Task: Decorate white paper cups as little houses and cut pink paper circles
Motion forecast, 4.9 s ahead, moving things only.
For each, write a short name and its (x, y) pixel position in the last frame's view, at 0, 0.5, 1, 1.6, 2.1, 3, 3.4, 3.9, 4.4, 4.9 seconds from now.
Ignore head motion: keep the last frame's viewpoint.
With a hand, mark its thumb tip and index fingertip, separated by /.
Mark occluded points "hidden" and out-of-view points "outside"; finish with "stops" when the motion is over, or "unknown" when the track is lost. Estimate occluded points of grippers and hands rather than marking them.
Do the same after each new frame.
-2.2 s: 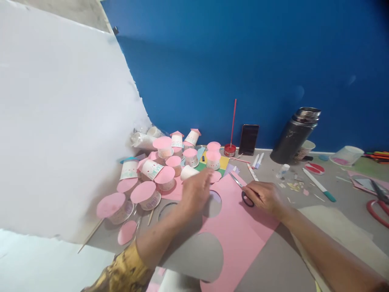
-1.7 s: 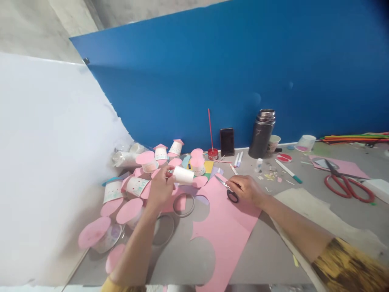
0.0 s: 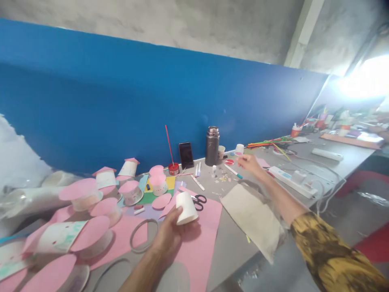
white paper cup: (186, 208) (181, 206) (187, 212) (173, 205) (176, 203) (177, 206) stops
white marker with peach tip: (198, 182) (198, 182) (198, 182) (203, 170) (200, 184) (203, 200) (202, 203) (200, 200) stops
left hand: (183, 206)/(189, 205) (178, 204)/(184, 200) (185, 209)/(190, 204) (166, 197)/(179, 196) (164, 198)/(179, 194) (172, 199)/(177, 199) (172, 198)/(176, 200) (174, 199)/(177, 201) stops

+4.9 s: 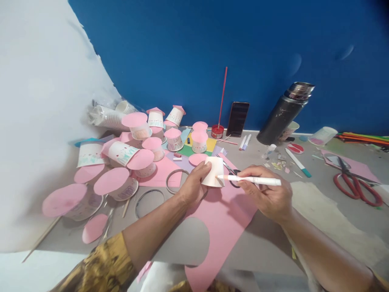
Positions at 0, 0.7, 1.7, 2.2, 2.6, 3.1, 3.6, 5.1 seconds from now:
white marker with peach tip: (250, 179) (250, 180) (254, 176) (256, 178) (256, 176) (259, 177) stops
right hand: (239, 179)/(238, 179) (239, 180)/(238, 179) (245, 174)/(245, 175) (246, 176)/(246, 176) (247, 175)/(246, 176) (249, 176)/(248, 177) stops

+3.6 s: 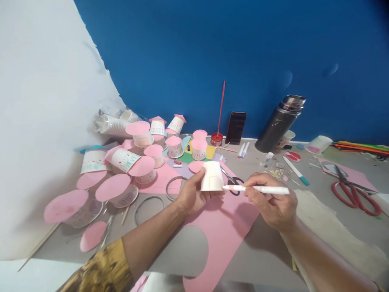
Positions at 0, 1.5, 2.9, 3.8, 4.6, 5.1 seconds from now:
left hand: (204, 167)/(217, 171) (211, 172)/(215, 171) (207, 168)/(217, 169) stops
right hand: (247, 187)/(244, 189) (245, 185)/(244, 186) (252, 181)/(249, 185) (248, 185)/(245, 188) stops

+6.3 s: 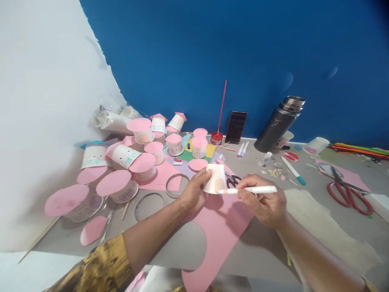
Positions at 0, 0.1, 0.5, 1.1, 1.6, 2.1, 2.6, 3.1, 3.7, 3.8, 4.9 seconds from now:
white paper cup: (215, 178) (214, 179) (214, 178) (214, 178) (214, 178) (213, 176) (213, 176) (210, 168) (229, 224) (229, 225) (214, 172)
white marker with peach tip: hidden hidden hidden hidden hidden hidden hidden (256, 175) (219, 180) (219, 181) (207, 166)
left hand: (212, 169)/(217, 172) (212, 169)/(216, 172) (209, 168)/(218, 168) (209, 169)/(218, 169) (208, 168)/(219, 169) (206, 165)/(222, 171) (205, 165)/(219, 170) (205, 167)/(212, 166) (216, 218)/(240, 208) (216, 219)/(240, 209) (208, 164)/(221, 170)
right hand: (239, 188)/(238, 191) (241, 187)/(239, 190) (245, 183)/(243, 188) (244, 183)/(242, 188) (243, 183)/(241, 187) (243, 179)/(241, 181) (247, 178)/(244, 183) (239, 170)/(234, 164) (228, 175)/(216, 164) (226, 175)/(215, 164) (292, 143)/(289, 157)

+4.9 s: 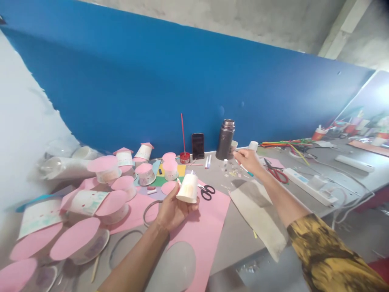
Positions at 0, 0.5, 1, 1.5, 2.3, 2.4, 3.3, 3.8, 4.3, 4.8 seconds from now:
white paper cup: (188, 188) (194, 190) (193, 188) (192, 187) (192, 188) (201, 198) (194, 200) (181, 184) (183, 188) (184, 189)
white marker with peach tip: (179, 182) (179, 182) (179, 182) (179, 182) (179, 182) (179, 182) (200, 168) (213, 159) (195, 175) (195, 174)
left hand: (182, 183)/(193, 185) (189, 190)/(195, 182) (187, 188)/(194, 182) (183, 185)/(194, 184) (184, 185)/(195, 184) (194, 199)/(204, 190) (177, 205)/(203, 189) (170, 179)/(189, 182) (173, 182)/(189, 181) (175, 182)/(191, 182)
right hand: (235, 150)/(237, 160) (243, 166)/(246, 165) (244, 168)/(246, 168) (244, 168)/(246, 169) (245, 164)/(246, 164) (233, 160)/(231, 162) unknown

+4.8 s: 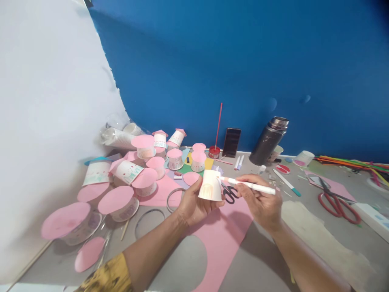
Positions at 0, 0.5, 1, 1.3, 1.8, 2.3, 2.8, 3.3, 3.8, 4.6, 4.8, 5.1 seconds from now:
white marker with peach tip: (247, 185) (246, 184) (246, 186) (250, 183) (249, 182) (250, 185) (250, 191) (251, 188) (251, 191) (254, 189) (257, 189) (256, 180)
right hand: (238, 184)/(236, 183) (238, 183)/(236, 182) (238, 185)/(235, 186) (240, 182)/(238, 183) (240, 181)/(238, 182) (240, 184)/(237, 185) (238, 190)/(235, 189) (240, 186)/(239, 188) (239, 189)/(237, 189) (243, 186)/(240, 189) (245, 186)/(242, 188) (243, 180)/(242, 177)

